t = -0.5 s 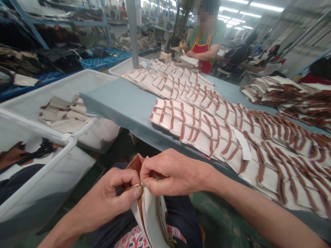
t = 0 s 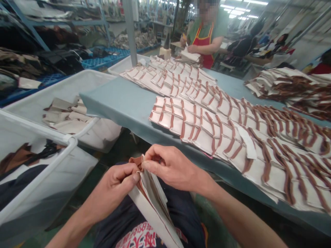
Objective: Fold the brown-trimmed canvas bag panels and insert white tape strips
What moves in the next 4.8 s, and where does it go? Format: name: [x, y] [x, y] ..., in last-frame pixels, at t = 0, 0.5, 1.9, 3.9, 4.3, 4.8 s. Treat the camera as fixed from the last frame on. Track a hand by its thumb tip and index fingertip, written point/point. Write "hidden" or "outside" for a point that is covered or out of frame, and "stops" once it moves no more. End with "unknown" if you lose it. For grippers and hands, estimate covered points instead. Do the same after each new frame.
brown-trimmed canvas bag panel: [149, 200] [131, 176] [161, 168] hidden [157, 193] [142, 203]
white tape strip: [247, 141] [247, 141] [247, 141] [196, 155] [178, 189] [159, 192]
left hand: [142, 173]/[134, 192] [145, 174]/[145, 186] [164, 162]/[161, 180] unknown
right hand: [142, 166]/[145, 171] [148, 176]/[148, 183] [178, 179]/[175, 182] [200, 154]/[183, 148] [187, 201]/[178, 209] [173, 190]/[170, 189]

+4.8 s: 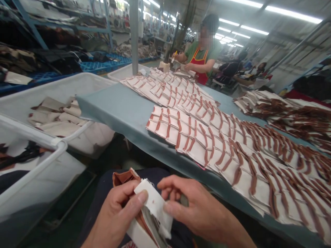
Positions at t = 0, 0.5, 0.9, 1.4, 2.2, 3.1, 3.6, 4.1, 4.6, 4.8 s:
brown-trimmed canvas bag panel: [139, 217] [142, 203] [153, 206] [155, 216] [136, 206] [134, 195] [129, 195] [132, 193] [140, 192] [140, 192]
white tape strip: [155, 205] [151, 183] [162, 181] [168, 189] [153, 222] [152, 206] [149, 205] [148, 206] [154, 205] [154, 205]
left hand: [152, 189]/[147, 206] [146, 188]/[148, 204] [146, 188]/[159, 197] [161, 199]/[149, 213] [142, 185]/[148, 205] [149, 190]/[155, 197] [143, 197]/[149, 196] [141, 195]/[147, 197] [144, 196]/[149, 192] [146, 196]/[151, 193]
right hand: [170, 203]/[167, 202] [154, 197]/[148, 188] [160, 184]/[157, 185] [161, 178]/[161, 189] [151, 198]/[149, 208] [153, 190]/[150, 197] [153, 188]/[153, 202] [151, 189]/[150, 198] [157, 191]/[156, 198] [155, 192]/[156, 197]

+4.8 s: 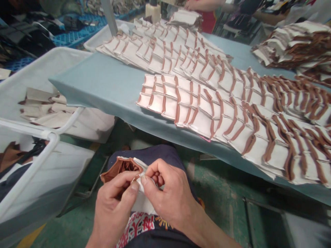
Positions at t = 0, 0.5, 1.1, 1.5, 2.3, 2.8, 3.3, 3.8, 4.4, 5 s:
brown-trimmed canvas bag panel: [129, 179] [125, 188] [120, 230] [117, 201] [136, 182] [134, 186] [129, 190] [128, 196] [133, 201] [96, 184]
white tape strip: [142, 194] [143, 209] [125, 230] [125, 237] [130, 221] [127, 228] [131, 245] [138, 243] outside [115, 198]
left hand: [137, 182]/[144, 178] [133, 186]/[144, 190] [124, 190]/[134, 210] [126, 192]/[131, 210] [120, 193]/[137, 194] [119, 202]/[135, 199] [111, 212]/[124, 215] [122, 218]/[116, 220] [135, 212]/[105, 225] [110, 167]/[100, 192]
right hand: [146, 178]/[148, 183] [133, 185]/[147, 182] [159, 155]/[154, 155] [127, 198]/[140, 191] [134, 193]/[139, 198] [133, 199]/[136, 212] [139, 217]/[148, 219] [141, 205]/[148, 215] [133, 216]/[139, 224] [114, 216]/[120, 186]

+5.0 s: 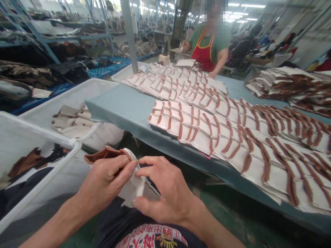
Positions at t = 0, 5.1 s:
right hand: [131, 198]/[136, 177] [278, 204]/[251, 200]

